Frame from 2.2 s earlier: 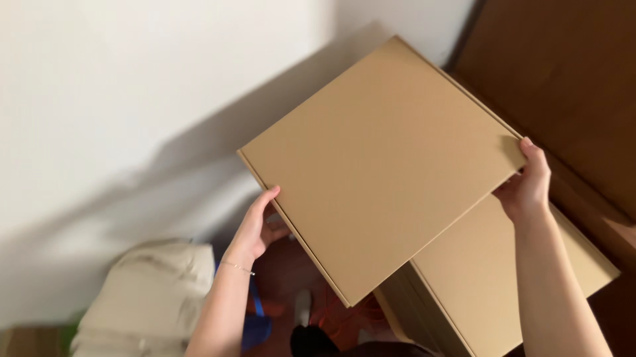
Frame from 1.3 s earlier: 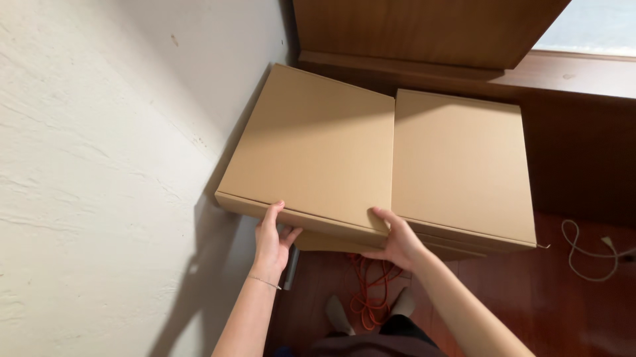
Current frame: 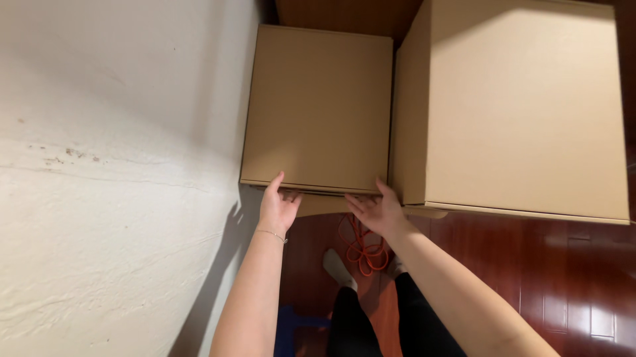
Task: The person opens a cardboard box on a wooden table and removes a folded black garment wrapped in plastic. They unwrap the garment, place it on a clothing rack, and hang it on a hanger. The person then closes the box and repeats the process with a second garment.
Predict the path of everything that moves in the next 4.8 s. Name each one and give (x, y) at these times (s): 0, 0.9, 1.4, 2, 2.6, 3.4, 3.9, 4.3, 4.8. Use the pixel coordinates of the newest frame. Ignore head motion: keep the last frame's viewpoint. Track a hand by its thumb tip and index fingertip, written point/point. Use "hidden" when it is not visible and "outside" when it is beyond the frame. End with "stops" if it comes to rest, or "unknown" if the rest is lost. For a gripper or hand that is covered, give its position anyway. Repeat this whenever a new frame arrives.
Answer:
brown cardboard box: (320, 109) (326, 123) stops
left hand: (284, 169)/(279, 177) (296, 203)/(293, 183) (387, 227)/(383, 204) (628, 247)/(609, 221) outside (609, 102)/(580, 88) (605, 251)/(555, 240) (586, 229)/(544, 232) (614, 218)/(574, 224)
right hand: (376, 179)/(374, 198) (468, 175)/(449, 161) outside outside outside outside outside (629, 8)/(593, 3) (618, 20)/(588, 23)

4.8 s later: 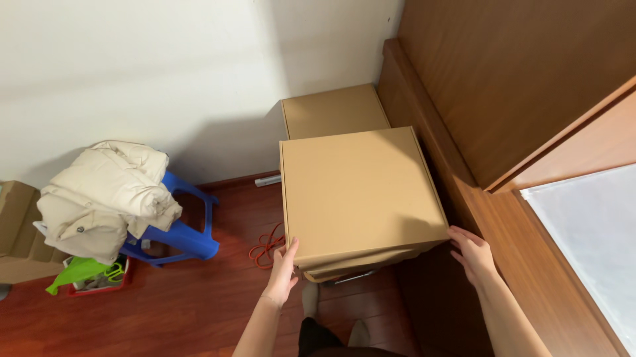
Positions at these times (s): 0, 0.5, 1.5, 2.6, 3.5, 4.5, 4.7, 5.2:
brown cardboard box with hinged lid: (360, 195) (357, 208) (338, 273) outside outside outside outside outside
left hand: (295, 239)/(293, 248) (281, 256)/(281, 253) (219, 295)/(230, 293) outside outside outside outside outside
right hand: (450, 231)/(450, 227) (445, 227)/(446, 230) (447, 346)/(445, 349) outside outside outside outside outside

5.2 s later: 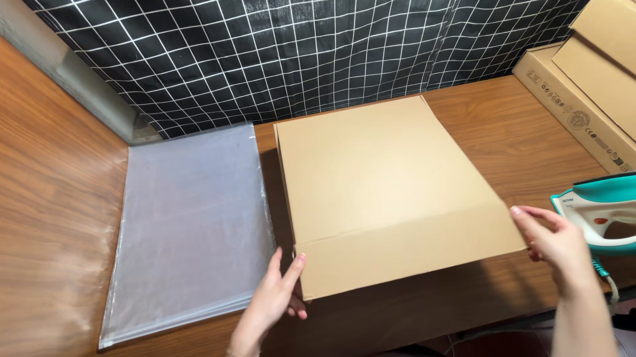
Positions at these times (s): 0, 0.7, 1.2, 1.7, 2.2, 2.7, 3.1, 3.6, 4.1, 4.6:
brown cardboard box with hinged lid: (388, 198) (388, 163) (378, 132) (364, 138) (372, 154) stops
clear plastic zip bag: hidden (375, 187) (375, 187) (375, 187) (370, 185) (382, 186) (393, 186) (332, 213) (205, 242) (181, 188)
folded black garment: hidden (377, 165) (377, 165) (377, 165) (373, 175) (386, 177) (397, 180) (332, 209) (198, 239) (178, 184)
left hand: (303, 256)/(279, 248) (274, 144)/(275, 115) (270, 75)/(257, 60) (280, 129)/(263, 135) (346, 199)/(307, 185) (342, 183)/(343, 189) (348, 181)/(347, 185) (263, 226)/(270, 225) (133, 252)/(141, 255) (138, 191)/(132, 197)
right hand: (514, 210)/(515, 211) (606, 70)/(564, 51) (471, 37)/outside (430, 106)/(454, 71) (422, 177)/(433, 161) (418, 173)/(422, 180) (433, 167)/(437, 158) (384, 183)/(373, 169) (264, 218)/(270, 191) (233, 181)/(242, 160)

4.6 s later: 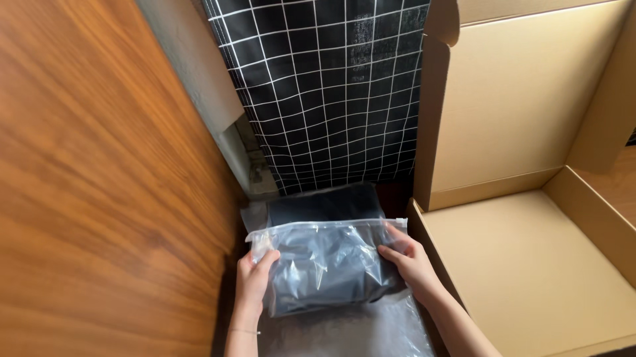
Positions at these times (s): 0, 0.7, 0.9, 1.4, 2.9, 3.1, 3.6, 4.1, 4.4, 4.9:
clear plastic zip bag: (326, 253) (319, 250) (323, 268) (330, 277) (334, 293) (334, 295) (336, 298) (334, 300) stops
left hand: (278, 253)/(273, 260) (270, 269)/(256, 262) (265, 289)/(255, 282) (262, 332)/(253, 323) outside outside outside outside outside outside
right hand: (379, 247)/(380, 222) (387, 244)/(386, 229) (397, 256)/(389, 243) (420, 304)/(411, 291) outside outside outside outside outside outside

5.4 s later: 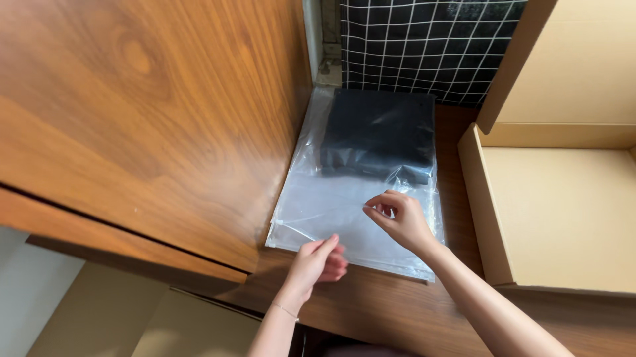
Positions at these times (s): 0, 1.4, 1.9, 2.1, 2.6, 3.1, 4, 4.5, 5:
clear plastic zip bag: (363, 183) (363, 169) (358, 173) (363, 174) (366, 172) (371, 173) (375, 165) stops
folded black garment: (380, 136) (374, 145) (365, 170) (363, 198) (356, 232) (352, 265) (319, 259) (362, 166) (373, 165)
left hand: (336, 235)/(344, 251) (371, 159)/(361, 171) (359, 191)/(345, 203) (352, 222)/(338, 229) (338, 255)/(324, 256) (330, 285)/(313, 280) (295, 244)/(299, 227) (329, 136)/(319, 128) (319, 171)/(308, 161)
right hand: (366, 209)/(366, 213) (387, 131)/(397, 115) (370, 126)/(378, 117) (372, 126)/(380, 113) (341, 169)/(338, 155) (331, 179)/(331, 157) (351, 229)/(343, 237) (407, 176)/(410, 154) (411, 172)/(422, 162)

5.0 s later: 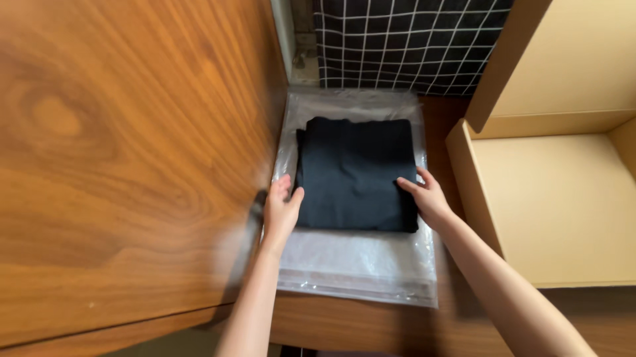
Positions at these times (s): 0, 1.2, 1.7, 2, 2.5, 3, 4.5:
clear plastic zip bag: (356, 203) (342, 232) (349, 223) (349, 221) (347, 216) (348, 208) (348, 197)
left hand: (302, 189)/(288, 177) (261, 269)/(265, 285) (263, 267)/(270, 275) (265, 262)/(273, 267) (264, 260)/(267, 264) (260, 263)/(266, 267) (290, 205)/(282, 202)
right hand: (397, 180)/(407, 167) (275, 277)/(275, 281) (266, 272)/(277, 281) (278, 275)/(291, 283) (333, 289)/(344, 298) (387, 285)/(399, 299) (422, 242)/(414, 244)

